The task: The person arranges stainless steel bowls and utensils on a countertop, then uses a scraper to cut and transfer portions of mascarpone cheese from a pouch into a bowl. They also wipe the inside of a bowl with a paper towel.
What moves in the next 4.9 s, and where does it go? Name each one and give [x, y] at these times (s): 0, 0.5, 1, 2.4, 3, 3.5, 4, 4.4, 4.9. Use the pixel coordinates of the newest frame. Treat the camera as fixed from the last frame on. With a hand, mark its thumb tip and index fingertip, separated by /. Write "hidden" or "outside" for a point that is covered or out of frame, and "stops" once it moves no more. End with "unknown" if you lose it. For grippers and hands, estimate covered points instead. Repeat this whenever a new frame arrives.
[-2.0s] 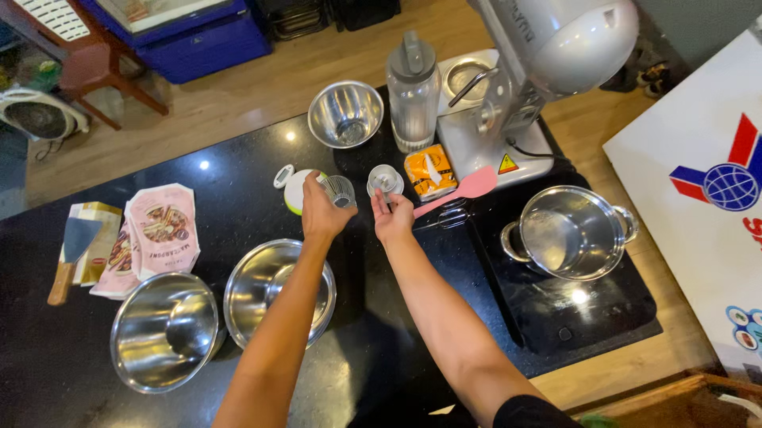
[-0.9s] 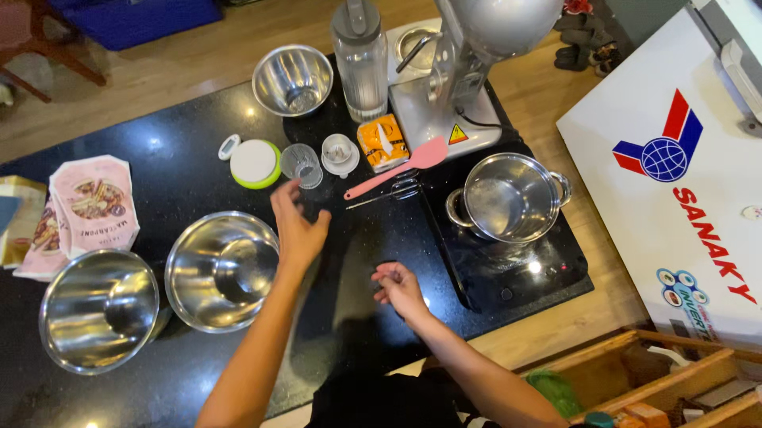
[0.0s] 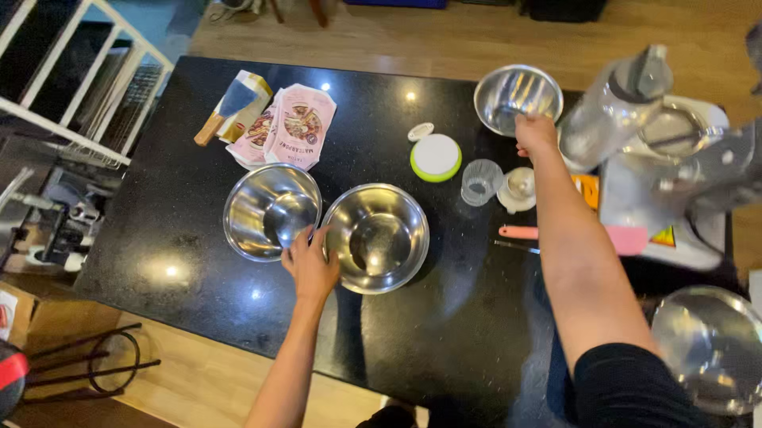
small steel bowl: [518, 101] [468, 87] [497, 285] [408, 330] [409, 324] stops
large steel mixing bowl: [273, 212] [274, 234] [274, 279] [308, 316] stops
large steel mixing bowl: [375, 238] [375, 238] [375, 238] [333, 210] stops
pink silicone spatula: [589, 238] [589, 238] [589, 238] [589, 238] [589, 238] [576, 235] [577, 249] [556, 298] [583, 309]
metal mixer beaters: [518, 247] [518, 247] [518, 247] [518, 247] [518, 247] [518, 247] [538, 260] [514, 303] [455, 269]
left hand: [333, 253]/[327, 229] [333, 275]/[317, 253] [315, 324]/[309, 304] [334, 278]/[311, 249] [319, 295]/[295, 262] [298, 319]/[278, 293] [314, 316]/[301, 293] [467, 344]/[476, 320] [463, 287]/[473, 297]
right hand: [513, 119]/[514, 126] [489, 122]/[486, 106] [515, 329]/[515, 304] [426, 367]/[430, 347] [498, 299]/[508, 290] [514, 229]/[520, 234] [511, 256]/[513, 261] [484, 350]/[496, 358] [522, 334]/[543, 333]

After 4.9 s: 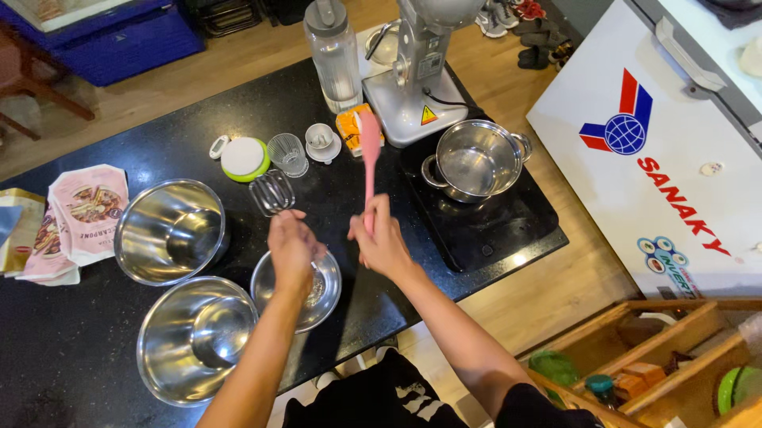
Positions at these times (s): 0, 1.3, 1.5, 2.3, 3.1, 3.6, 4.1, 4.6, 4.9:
clear plastic measuring cup: [287, 155] [287, 155] [287, 155] [287, 155] [287, 155] [287, 155] [286, 152] [297, 140] [297, 140]
small white plastic cup with strainer insert: [321, 141] [321, 141] [321, 141] [327, 141] [333, 173] [325, 167] stops
large steel mixing bowl: [198, 341] [198, 341] [198, 341] [198, 341] [198, 341] [198, 341] [198, 341] [196, 325] [194, 325]
pink silicone spatula: [370, 172] [380, 146] stops
metal mixer beaters: [279, 204] [395, 205] [388, 201] stops
left hand: [288, 212]/[303, 216] [321, 272]/[314, 246] [238, 297]/[230, 276] [126, 329]/[122, 320] [135, 326]/[131, 316] [112, 347]/[109, 338] [85, 343]/[84, 334] [132, 347]/[122, 344] [136, 345]/[130, 339]
right hand: [353, 220]/[368, 211] [390, 232]/[405, 208] [372, 232]/[392, 205] [341, 163]/[337, 167] [352, 190]/[348, 195] [340, 193]/[337, 195] [274, 187]/[284, 160] [254, 171]/[267, 143] [226, 176]/[240, 134]

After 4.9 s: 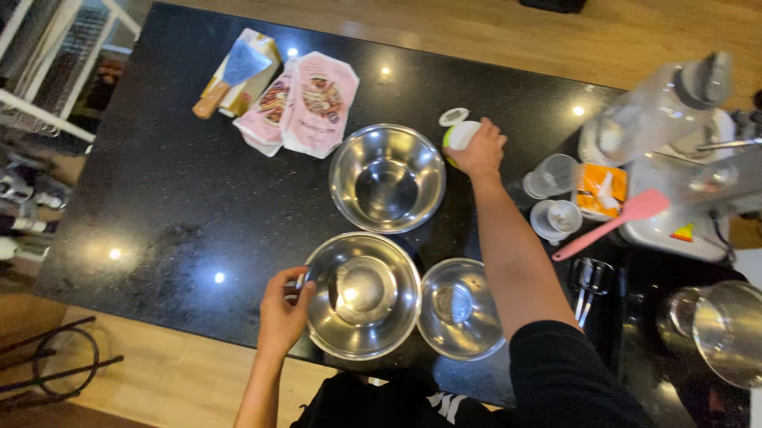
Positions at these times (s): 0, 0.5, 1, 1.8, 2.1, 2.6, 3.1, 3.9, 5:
large steel mixing bowl: [361, 295] [361, 305] [365, 305] [249, 271] [215, 240] [251, 240] [263, 243] [167, 265] [110, 254]
green and white kitchen scale: [462, 140] [479, 182] [541, 278] [360, 367] [338, 295] [333, 272] [341, 279] [345, 286] [345, 286]
left hand: [310, 283]/[305, 270] [344, 250]/[338, 229] [329, 308]/[289, 293] [220, 301]/[212, 294] [187, 277]/[179, 265] [217, 271]/[213, 259] [221, 267]/[216, 262] [116, 299]/[102, 326] [70, 289]/[62, 314]
right hand: [444, 152]/[486, 119] [464, 180]/[508, 165] [548, 285]/[558, 262] [355, 402]/[362, 349] [347, 314]/[325, 298] [331, 302]/[327, 274] [333, 285]/[351, 260] [171, 243]/[175, 241] [112, 228]/[124, 230]

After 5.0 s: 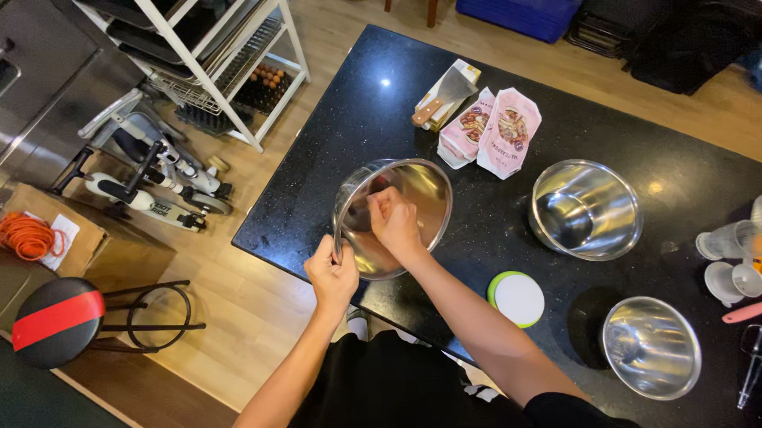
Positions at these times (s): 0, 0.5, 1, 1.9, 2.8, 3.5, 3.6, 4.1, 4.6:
large steel mixing bowl: [392, 219] [398, 227] [395, 232] [406, 238] [419, 232] stops
white paper towel: outside outside outside outside [413, 229] [400, 242] [415, 247] [415, 251] [438, 284]
left hand: [344, 242]/[337, 261] [359, 241]/[359, 243] [368, 240]/[367, 233] [377, 238]/[357, 221] [370, 217]/[373, 191] [370, 219]/[372, 189] [368, 220]/[371, 190] [371, 224]/[373, 190] [372, 217]/[374, 191]
right hand: [371, 199]/[376, 202] [461, 248]/[455, 248] outside outside [409, 238]/[413, 237] [407, 239]/[407, 239] [414, 242]/[415, 242] [420, 252]/[418, 252] [374, 256]/[374, 252]

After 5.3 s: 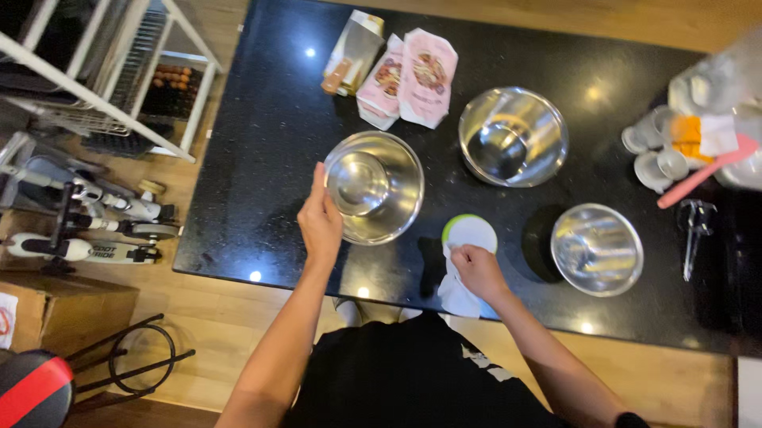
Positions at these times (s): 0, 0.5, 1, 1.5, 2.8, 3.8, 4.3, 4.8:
large steel mixing bowl: [373, 188] [374, 197] [369, 198] [366, 200] [366, 200] [349, 183] [451, 135] [486, 118]
large steel mixing bowl: [513, 137] [513, 137] [513, 137] [513, 137] [513, 137] [488, 127] [550, 157] [443, 226]
white paper towel: [457, 289] [471, 289] [460, 251] [464, 260] [689, 301] [662, 290] stops
left hand: [326, 194]/[316, 164] [332, 205]/[317, 180] [339, 214]/[307, 191] [465, 252]/[466, 239] [284, 232]/[278, 234] [313, 207]/[311, 199] [424, 157]/[417, 154] [381, 205]/[376, 200]
right hand: [454, 253]/[461, 263] [486, 249]/[467, 256] [475, 250]/[462, 240] [481, 259]/[476, 247] [707, 319]/[705, 316] [496, 168]/[495, 170] [539, 226]/[542, 226] [466, 270]/[470, 273]

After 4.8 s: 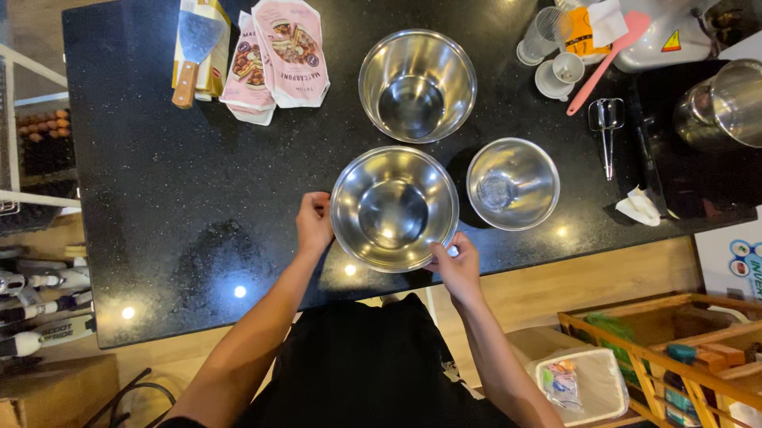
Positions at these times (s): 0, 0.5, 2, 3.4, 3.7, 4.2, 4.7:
large steel mixing bowl: [394, 209] [375, 178] stops
pink mascarpone pouch: [292, 51] [292, 51] [222, 226] [245, 227] [234, 229] [237, 224] [239, 221]
metal scraper with wooden handle: [194, 55] [194, 55] [194, 55] [170, 46] [138, 130] [230, 202] [236, 229]
left hand: [331, 201]/[325, 197] [288, 148]/[276, 142] [170, 232]/[172, 231] [274, 294]/[266, 268] [287, 277]/[265, 240] [269, 280]/[258, 259] [275, 303]/[251, 270]
right hand: [433, 243]/[438, 245] [448, 225]/[440, 233] [314, 300]/[308, 297] [180, 66]/[178, 79] [165, 164]/[174, 170] [223, 208]/[243, 200] [236, 250]/[237, 231]

